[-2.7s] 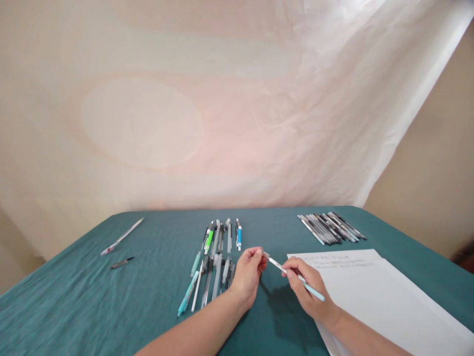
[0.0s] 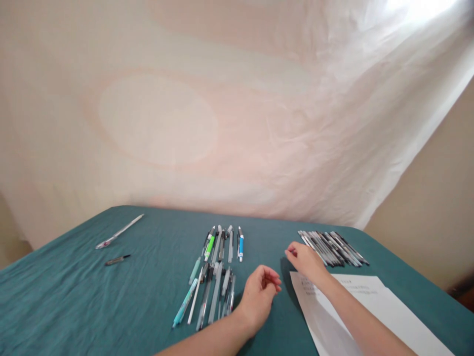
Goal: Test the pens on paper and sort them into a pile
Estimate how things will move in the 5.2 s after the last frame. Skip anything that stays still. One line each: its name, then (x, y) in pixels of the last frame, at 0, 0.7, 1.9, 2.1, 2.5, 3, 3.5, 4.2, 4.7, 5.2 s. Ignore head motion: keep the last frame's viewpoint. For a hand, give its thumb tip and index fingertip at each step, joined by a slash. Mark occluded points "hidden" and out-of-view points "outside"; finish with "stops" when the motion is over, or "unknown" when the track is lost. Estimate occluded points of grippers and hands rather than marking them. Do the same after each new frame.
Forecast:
blue grip pen: (241, 245) (241, 247) (270, 264) (267, 268) (263, 266) (263, 264) (263, 264) (268, 260) stops
left hand: (273, 289)/(278, 279) (266, 286)/(272, 285) (262, 264)/(261, 260) (260, 258)/(261, 263) (241, 239)/(242, 241) (257, 250)/(259, 250) (260, 252)/(261, 254) (248, 242)/(248, 247) (254, 232)/(253, 234) (251, 231)/(251, 232)
right hand: (289, 251)/(289, 254) (238, 244)/(244, 239) (269, 268)/(270, 273) (266, 273)/(267, 278) (262, 272)/(260, 275) (263, 270)/(256, 269) (265, 270)/(257, 272) (270, 263)/(261, 267) stops

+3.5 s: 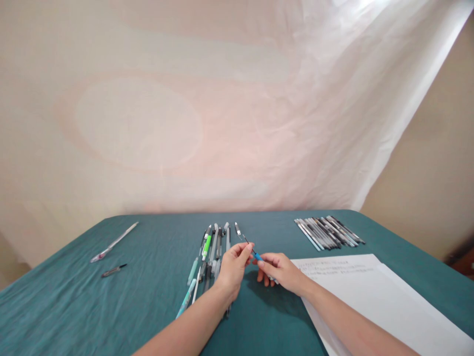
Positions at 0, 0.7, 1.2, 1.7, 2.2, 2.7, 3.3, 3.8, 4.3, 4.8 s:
blue grip pen: (258, 257) (266, 252) (269, 251) (266, 253) (266, 252) (266, 253) (266, 253) (268, 251) stops
left hand: (252, 246)/(255, 247) (243, 237)/(244, 243) (247, 226)/(246, 229) (243, 226)/(243, 227) (244, 227)/(244, 228) (247, 228)/(247, 230) (250, 232)/(251, 235) (246, 227)/(248, 232) (248, 228)/(243, 224) (244, 225)/(247, 222)
right hand: (259, 263)/(252, 266) (264, 255)/(257, 260) (265, 255)/(259, 258) stops

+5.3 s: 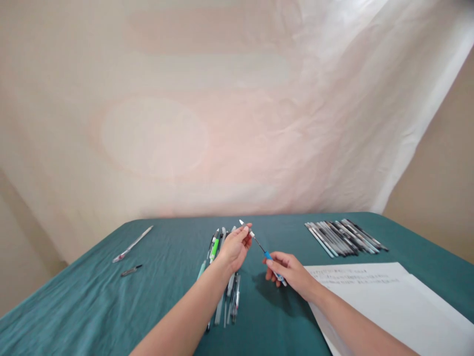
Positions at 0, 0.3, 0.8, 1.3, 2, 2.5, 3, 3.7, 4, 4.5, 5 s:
blue grip pen: (269, 257) (268, 256) (269, 254) (269, 253) (270, 252) (269, 253) (266, 249) (263, 247) stops
white pen tip section: (247, 228) (254, 234) (259, 237) (258, 237) (258, 237) (257, 237) (250, 235) (247, 233) stops
left hand: (248, 229)/(250, 225) (257, 233)/(257, 230) (264, 240)/(266, 238) (265, 242)/(266, 240) (265, 243)/(267, 240) (265, 244)/(266, 240) (258, 238)/(258, 235) (254, 236)/(253, 234) stops
right hand: (268, 261)/(265, 265) (268, 260)/(265, 265) (269, 258)/(269, 260) (270, 255)/(269, 259) (269, 256)/(272, 258) (273, 252)/(271, 263) (269, 256)/(271, 255) stops

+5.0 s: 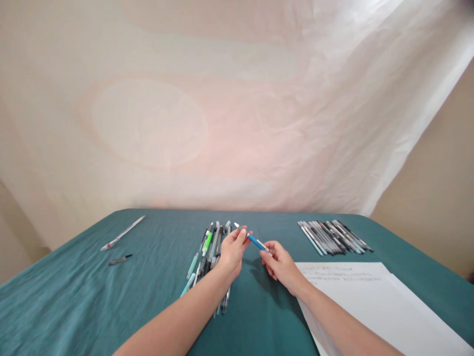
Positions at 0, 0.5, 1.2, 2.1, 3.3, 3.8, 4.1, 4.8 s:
blue grip pen: (255, 241) (256, 241) (257, 241) (253, 244) (334, 234) (353, 276) stops
left hand: (247, 231)/(247, 228) (247, 231)/(248, 228) (248, 230)/(249, 227) (245, 233)/(248, 230) (320, 324)/(322, 303) (322, 339)/(319, 307) (319, 335)/(318, 306) (320, 334)/(318, 306)
right hand: (265, 249)/(262, 250) (266, 248)/(263, 253) (268, 246)/(263, 252) (267, 259)/(258, 247) (312, 229)/(315, 233) (327, 271)/(327, 273) (328, 272)/(334, 282) (329, 274)/(333, 282)

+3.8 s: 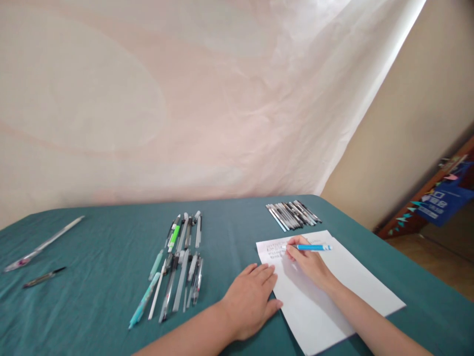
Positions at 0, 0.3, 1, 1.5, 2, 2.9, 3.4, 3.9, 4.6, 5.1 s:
blue grip pen: (308, 247) (308, 245) (307, 247) (306, 248) (308, 246) (292, 287) (283, 281) (281, 272) (270, 236) (267, 214)
right hand: (289, 246)/(289, 249) (290, 248)/(294, 255) (291, 249)/(294, 255) (291, 250)/(294, 256) (291, 249)/(294, 255) (278, 264)/(270, 257) (276, 263)/(275, 266) (278, 263)/(272, 248) (271, 231)/(272, 225) (270, 219)/(272, 216)

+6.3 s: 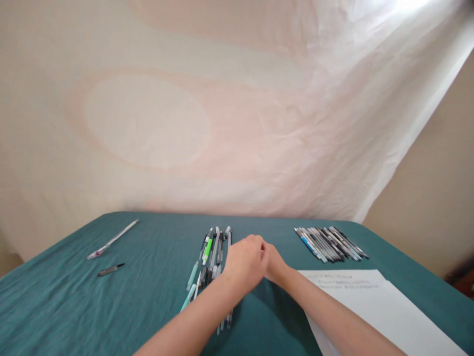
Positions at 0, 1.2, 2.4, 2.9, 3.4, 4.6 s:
translucent gray pen barrel: (229, 238) hidden (234, 237) (228, 233) (223, 231) (253, 240)
thin black ink refill: hidden (249, 245) (252, 247) (258, 257) (258, 245) hidden
left hand: (266, 249)/(263, 250) (235, 242)/(236, 245) (236, 230)/(237, 229) (228, 227)/(229, 226) (224, 230)/(222, 227) (248, 239)/(254, 240)
right hand: (253, 251)/(246, 249) (261, 271)/(247, 266) (256, 267)/(251, 259) (278, 265)/(273, 267) (276, 256)/(268, 255) (281, 233)/(272, 230)

